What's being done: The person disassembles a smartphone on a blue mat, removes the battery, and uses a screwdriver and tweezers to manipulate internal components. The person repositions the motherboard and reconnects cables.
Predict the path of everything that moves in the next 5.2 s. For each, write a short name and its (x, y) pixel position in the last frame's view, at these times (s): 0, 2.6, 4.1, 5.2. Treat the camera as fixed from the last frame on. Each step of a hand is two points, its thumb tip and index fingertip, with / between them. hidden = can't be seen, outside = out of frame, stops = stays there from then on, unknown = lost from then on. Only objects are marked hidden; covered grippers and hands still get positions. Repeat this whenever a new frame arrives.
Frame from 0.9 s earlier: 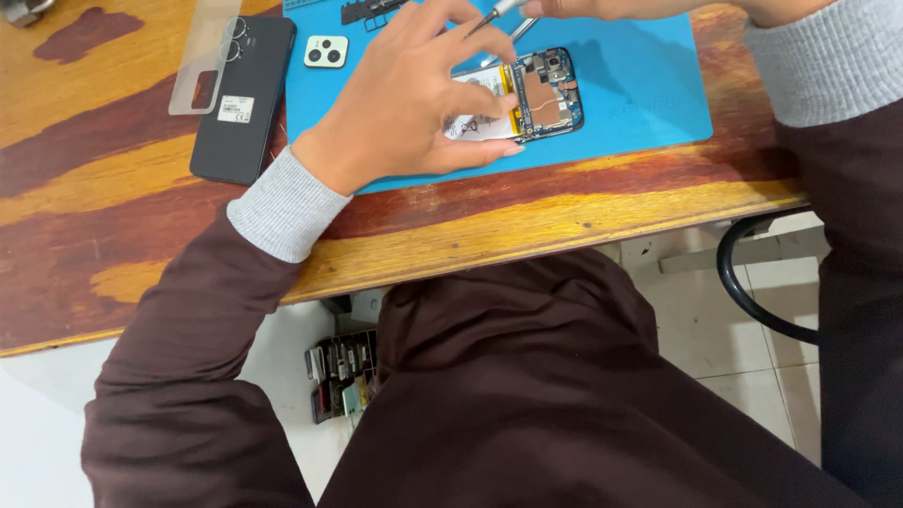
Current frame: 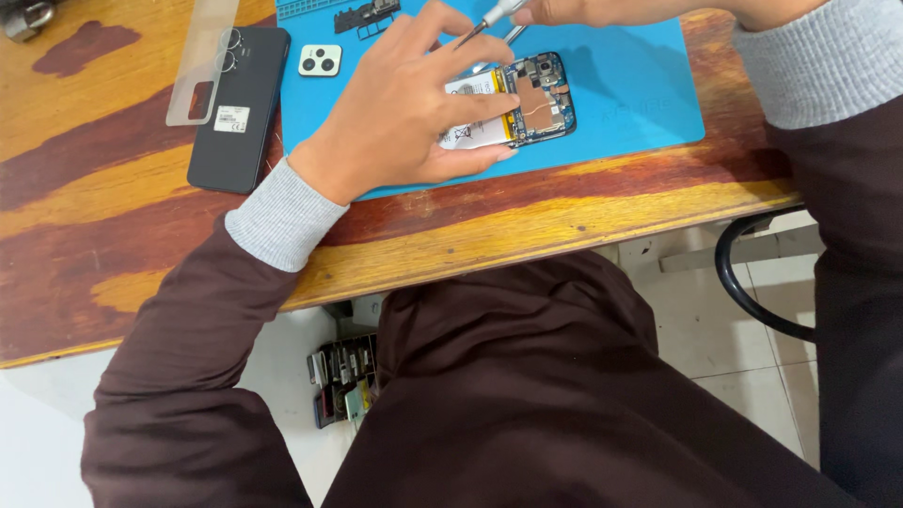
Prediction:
opened smartphone body with battery: (491, 107) (491, 107) (491, 107) (436, 112)
silver precision screwdriver: (508, 7) outside outside (438, 2)
black cleaning brush: hidden hidden outside (443, 66)
left hand: (496, 149)/(499, 111) (400, 146)/(391, 40) (359, 70)/outside (384, 185)/(356, 92)
right hand: (551, 28)/(553, 21) (519, 21)/outside outside (442, 34)/(487, 18)

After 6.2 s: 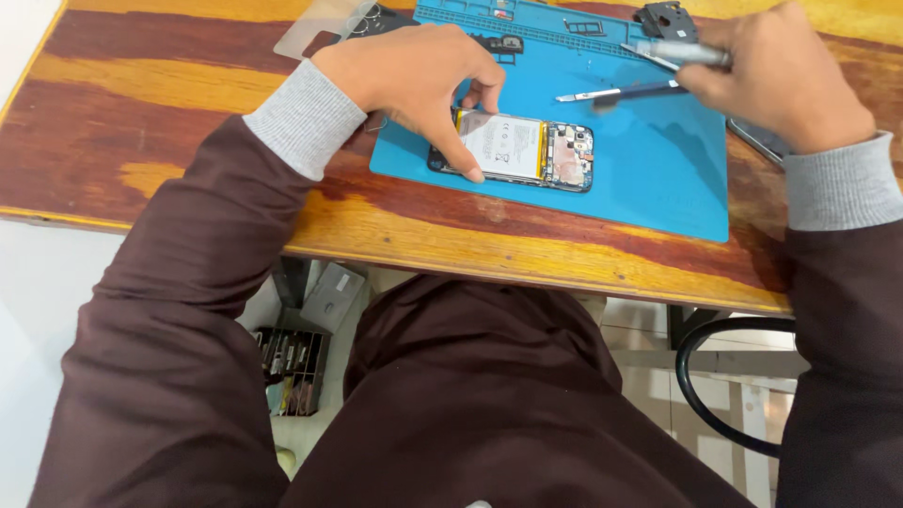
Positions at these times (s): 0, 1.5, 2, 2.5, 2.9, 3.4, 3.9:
opened smartphone body with battery: (511, 150) (506, 149) (506, 150) (521, 145) (526, 148) (535, 157) (535, 157)
silver precision screwdriver: (689, 54) (594, 97) (596, 93) (663, 64) (691, 75) (535, 92) (542, 83)
black cleaning brush: (660, 90) (589, 139) (577, 135) (639, 115) (679, 123) (524, 124) (525, 124)
left hand: (467, 179)/(472, 109) (461, 184)/(474, 113) (451, 185)/(480, 110) (430, 180)/(431, 99) (441, 175)/(441, 92) (433, 132)/(454, 67) (452, 37)/(443, 6)
right hand: (679, 79)/(691, 63) (610, 116)/(615, 109) (604, 102)/(627, 100) (646, 95)/(652, 91) (675, 100)/(675, 76) (536, 92)/(558, 96) (545, 86)/(566, 91)

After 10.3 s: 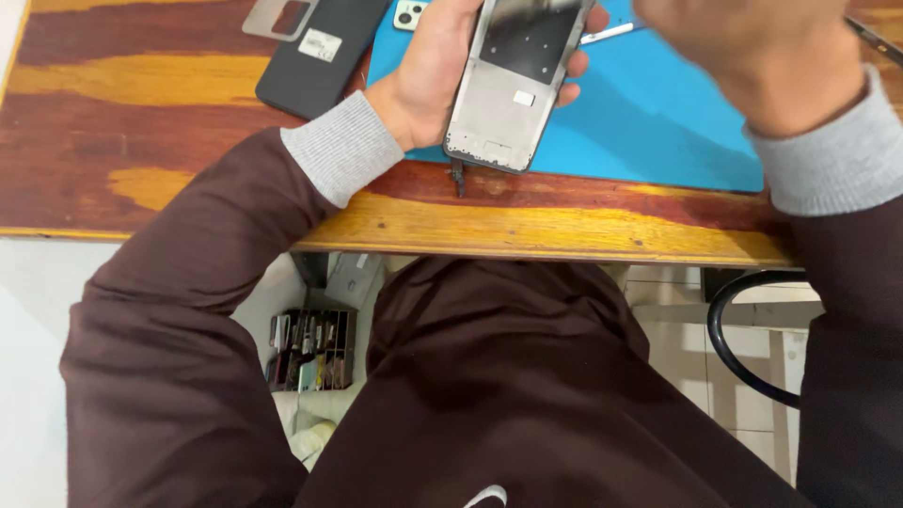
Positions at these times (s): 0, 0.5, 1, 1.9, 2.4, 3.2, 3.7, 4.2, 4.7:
opened smartphone body with battery: (518, 68) (531, 74) (536, 36) outside outside (547, 101) (532, 95) stops
black cleaning brush: hidden hidden outside (589, 4) outside outside outside (656, 2) (649, 6)
small charging circuit board: (457, 172) (457, 172) (457, 172) (457, 172) (457, 172) (457, 172) (457, 172) (457, 172) (445, 142)
left hand: outside/(574, 13) outside/(597, 22) outside outside outside (599, 140)/(647, 56) (462, 124)/(472, 61) (486, 134)/(480, 65) (451, 194)/(468, 130)

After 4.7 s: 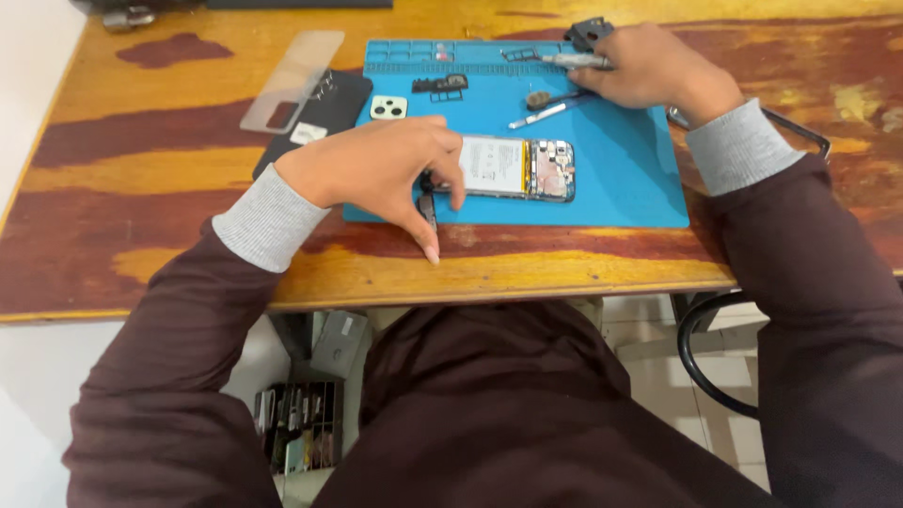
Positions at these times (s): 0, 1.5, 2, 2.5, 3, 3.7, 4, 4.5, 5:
silver precision screwdriver: (578, 61) (582, 46) (490, 147) (483, 138) (488, 141) (492, 147) stops
small charging circuit board: (427, 210) (429, 125) (418, 146) (430, 151) (435, 154) stops
left hand: (436, 255)/(447, 199) (437, 116)/(424, 137) (427, 108)/(418, 130) (436, 114)/(430, 132) (441, 127)/(433, 117) (437, 197)/(439, 129) (431, 207)/(444, 130) (437, 204)/(441, 134) (438, 169)/(427, 128)
right hand: (576, 77)/(599, 73) (573, 61)/(605, 54) (488, 197)/(480, 142) (499, 199)/(503, 141) (500, 200)/(502, 141) (504, 201)/(501, 138) (504, 200)/(501, 138) stops

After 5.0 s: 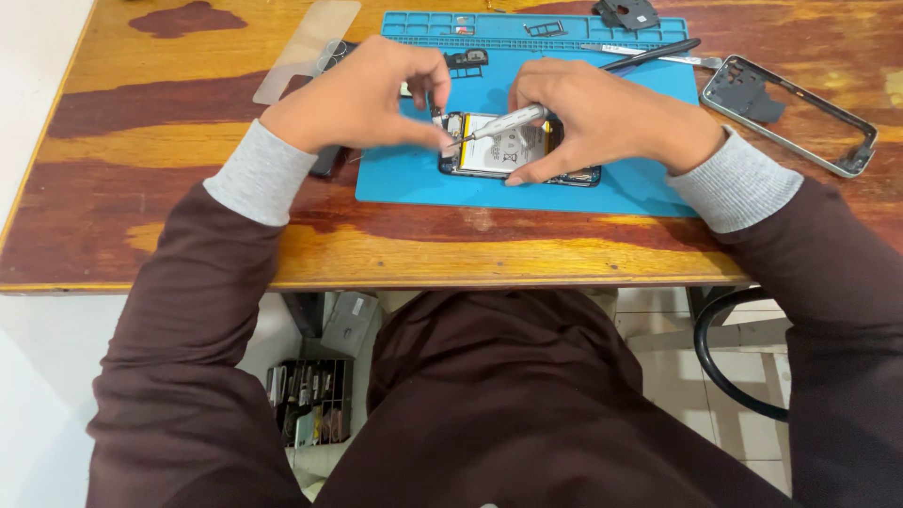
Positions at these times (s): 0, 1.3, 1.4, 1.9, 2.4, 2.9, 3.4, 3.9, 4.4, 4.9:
opened smartphone body with battery: (519, 150) (499, 154) stops
silver precision screwdriver: (511, 121) (550, 28) (547, 28) (522, 37) (538, 40) (524, 90) (511, 205) (503, 208) (511, 197) (523, 188)
small charging circuit board: (449, 137) (477, 82) (472, 93) (450, 128) (453, 138) stops
left hand: (449, 149)/(438, 105) (477, 133)/(493, 43) (469, 140)/(491, 55) (454, 125)/(462, 92) (453, 141)/(456, 107) (455, 143)/(456, 111) (451, 130)/(451, 105) (451, 133)/(453, 105) (457, 134)/(453, 108) (448, 170)/(451, 116)
right hand: (518, 190)/(523, 120) (493, 81)/(546, 77) (490, 81)/(544, 75) (486, 84)/(535, 99) (514, 72)/(566, 89) (511, 108)/(539, 105) (472, 214)/(480, 185) (471, 214)/(458, 175) (476, 199)/(494, 169) (493, 203)/(508, 172)

